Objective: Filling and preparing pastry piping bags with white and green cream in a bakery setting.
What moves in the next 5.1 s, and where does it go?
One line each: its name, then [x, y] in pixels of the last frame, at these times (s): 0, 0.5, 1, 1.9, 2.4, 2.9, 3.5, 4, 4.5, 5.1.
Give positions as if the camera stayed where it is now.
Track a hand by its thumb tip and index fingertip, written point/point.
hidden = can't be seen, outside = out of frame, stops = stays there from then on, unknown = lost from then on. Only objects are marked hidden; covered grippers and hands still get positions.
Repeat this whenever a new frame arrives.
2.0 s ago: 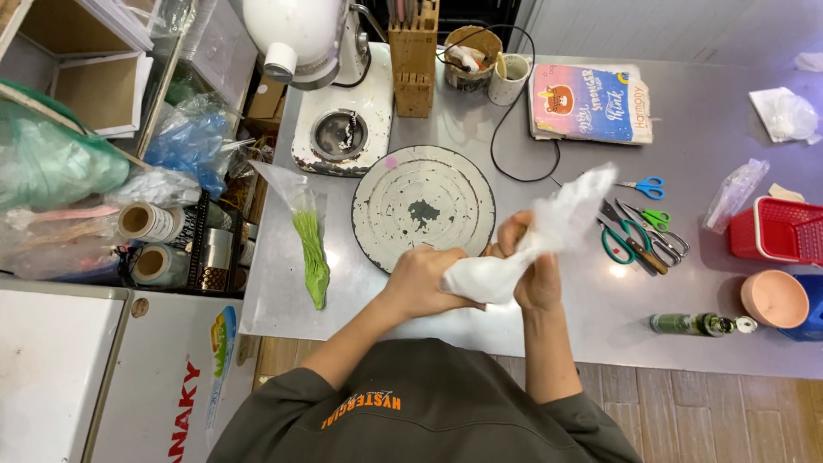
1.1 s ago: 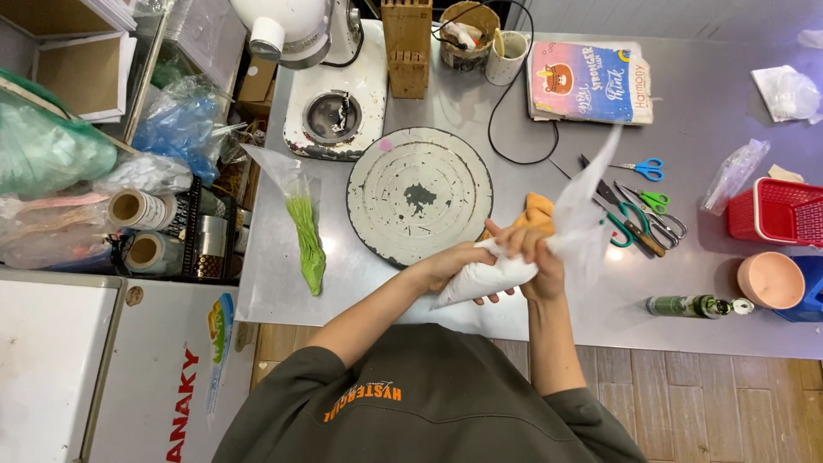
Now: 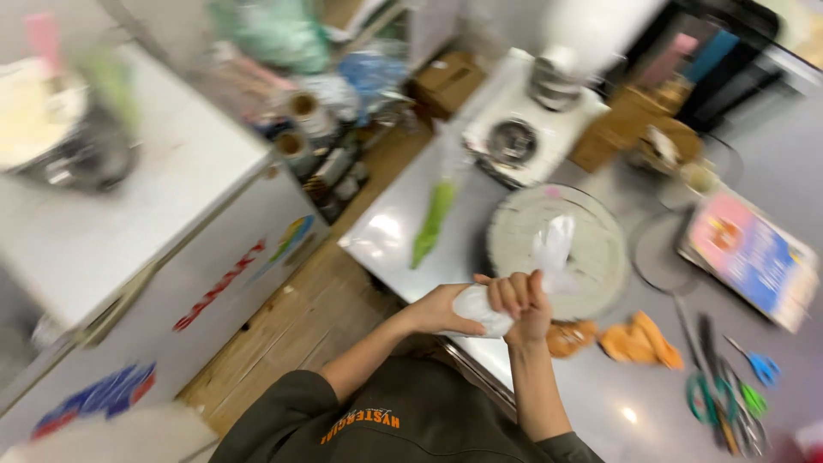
piping bag of white cream: [481, 310] [270, 318] [153, 333] outside outside stops
piping bag of green cream: [435, 216] [435, 216] [435, 216] [435, 216] [435, 216] [435, 216] [435, 216] [411, 199] [337, 195] [289, 186]
left hand: [480, 334]/[485, 298] [234, 353]/[212, 313] [52, 358]/[66, 356] outside outside outside [216, 299]/[225, 290] [268, 264]/[279, 256] [232, 179]/[234, 178] [281, 227]/[288, 208]
right hand: [536, 271]/[521, 304] [196, 301]/[210, 304] outside/[17, 347] outside outside [46, 297]/[64, 283] [429, 223]/[448, 222] [412, 192]/[419, 194] [345, 201]/[340, 206] [307, 191]/[298, 195]

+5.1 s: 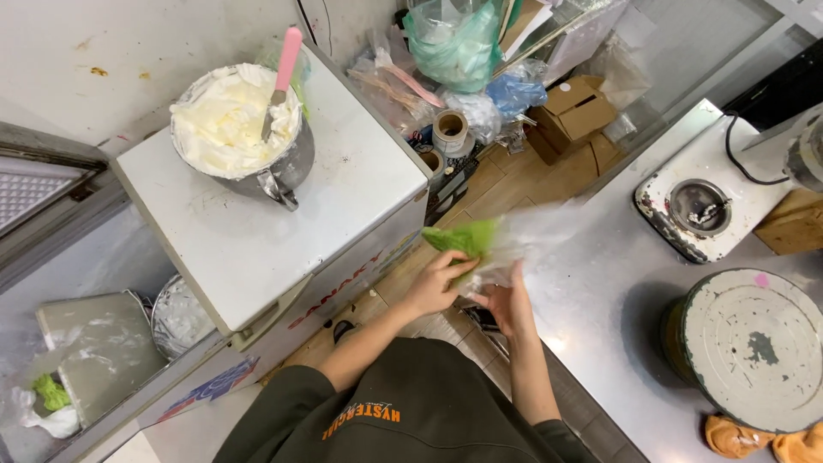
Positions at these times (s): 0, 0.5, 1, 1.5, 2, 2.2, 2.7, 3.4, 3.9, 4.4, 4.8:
piping bag of green cream: [478, 242] [468, 276] [409, 289] [249, 346] [120, 417] [71, 431] [15, 392] [39, 344] [46, 346] [49, 350] [65, 351]
left hand: [465, 284]/[479, 267] [460, 294]/[458, 285] [380, 285]/[387, 277] [186, 343]/[212, 322] outside/[65, 424] [60, 454]/[64, 438] [3, 407]/outside [14, 370]/[13, 363] [23, 364]/[9, 358] [22, 361]/[11, 351] [32, 362]/[23, 353]
right hand: [510, 256]/[486, 253] [466, 284]/[472, 273] [437, 271]/[426, 277] [283, 332]/[253, 335] [119, 372]/[77, 393] [56, 392]/[26, 416] [82, 299]/[88, 306] [207, 328]/[210, 327] [196, 333]/[200, 327] [183, 333]/[183, 320] [202, 331]/[193, 317]

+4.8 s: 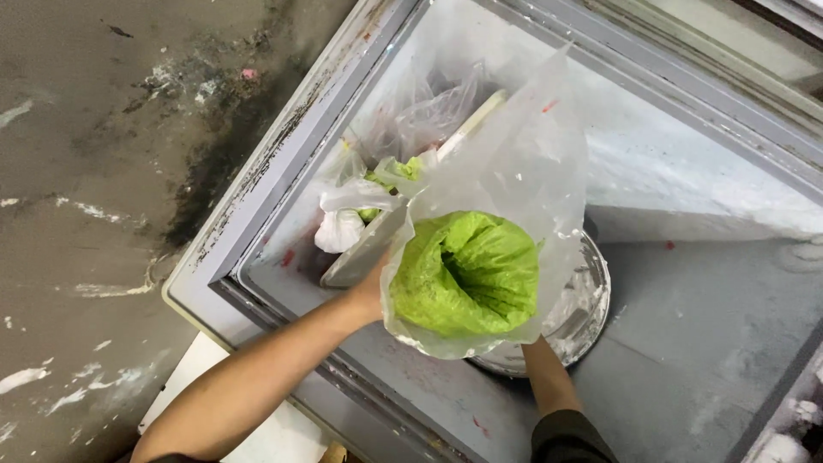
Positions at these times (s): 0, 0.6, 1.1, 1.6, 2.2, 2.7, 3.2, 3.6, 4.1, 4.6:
piping bag of green cream: [464, 273] [452, 225] [406, 325] outside outside hidden hidden hidden hidden hidden
yellow-handled spatula: hidden [505, 282] [666, 357] hidden hidden hidden hidden hidden hidden hidden
left hand: [441, 254]/[440, 202] [435, 242]/[418, 192] [384, 366]/[361, 284] outside/[410, 450] outside unknown
right hand: [478, 298]/[492, 272] [507, 304]/[505, 294] outside/[691, 446] unknown

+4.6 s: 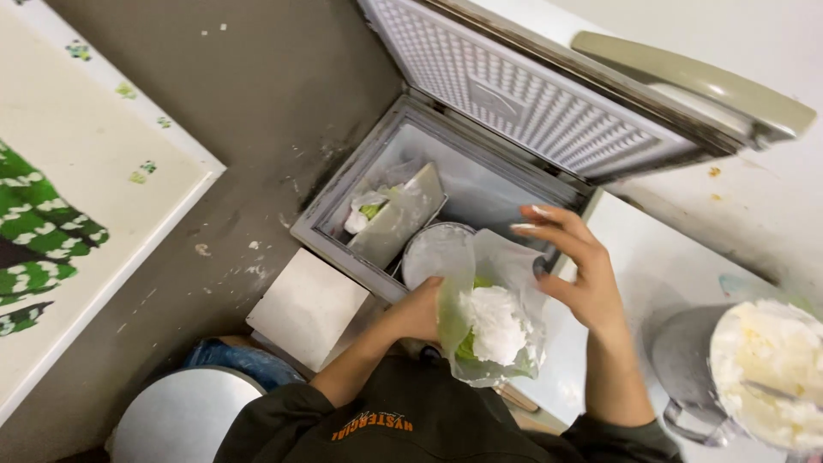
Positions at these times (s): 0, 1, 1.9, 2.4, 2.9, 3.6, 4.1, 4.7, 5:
piping bag of green cream: [489, 322] outside outside outside outside outside outside outside outside
left hand: [470, 340]/[486, 294] outside outside outside outside outside outside outside outside
right hand: [522, 271]/[521, 231] outside outside outside outside outside unknown

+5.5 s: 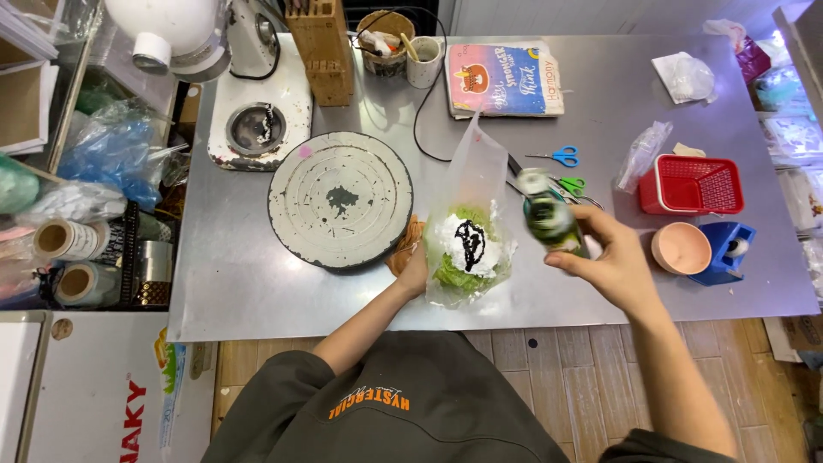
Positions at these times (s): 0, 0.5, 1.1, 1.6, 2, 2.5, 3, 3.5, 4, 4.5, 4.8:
piping bag of green cream: [467, 251] [466, 253] [475, 234] [486, 243] [489, 258] [477, 267] [467, 287] [495, 277] [485, 290] [494, 291] [538, 276]
green food coloring bottle: [553, 221] [575, 255] stops
left hand: [455, 260]/[439, 218] [439, 239]/[454, 234] [481, 258]/[472, 233] [491, 272]/[476, 192] [470, 236]/[467, 223] [470, 233]/[452, 219] [490, 252]/[490, 208] [490, 284]/[486, 230] [475, 269]/[500, 273] [482, 294]/[498, 273] [457, 242]/[480, 235]
right hand: [548, 261]/[560, 217] [556, 252]/[580, 253] [503, 259]/[509, 240] [550, 257]/[543, 247] [542, 262]/[526, 259] [508, 252]/[500, 245] [487, 260]/[476, 250] [544, 230]/[533, 260] [549, 247]/[515, 265] [564, 279]/[513, 265] [656, 247]/[613, 280]

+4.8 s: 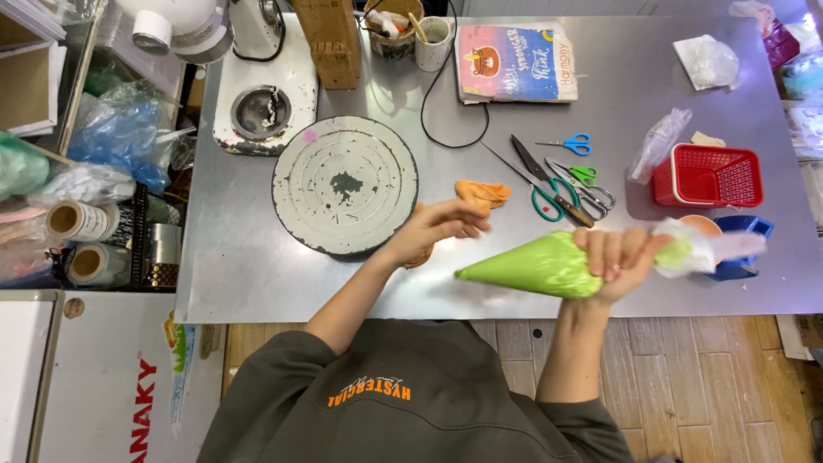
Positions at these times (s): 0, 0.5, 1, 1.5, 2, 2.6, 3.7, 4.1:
piping bag of green cream: [547, 266] [565, 276] [568, 277] [558, 273] [558, 270] [522, 264] [541, 263] [515, 268]
left hand: [464, 230]/[487, 223] [484, 273]/[485, 255] [482, 261]/[479, 252] [475, 244]/[472, 247] [479, 245]/[473, 243] [509, 332]/[533, 263] [492, 318]/[505, 288] [491, 313]/[499, 289]
right hand: [672, 240]/[624, 273] [705, 283]/[655, 295] [715, 296]/[660, 303] [696, 293]/[644, 301] [676, 269]/[635, 289] [577, 261]/[551, 231] [634, 243]/[620, 194] [586, 230]/[563, 191]

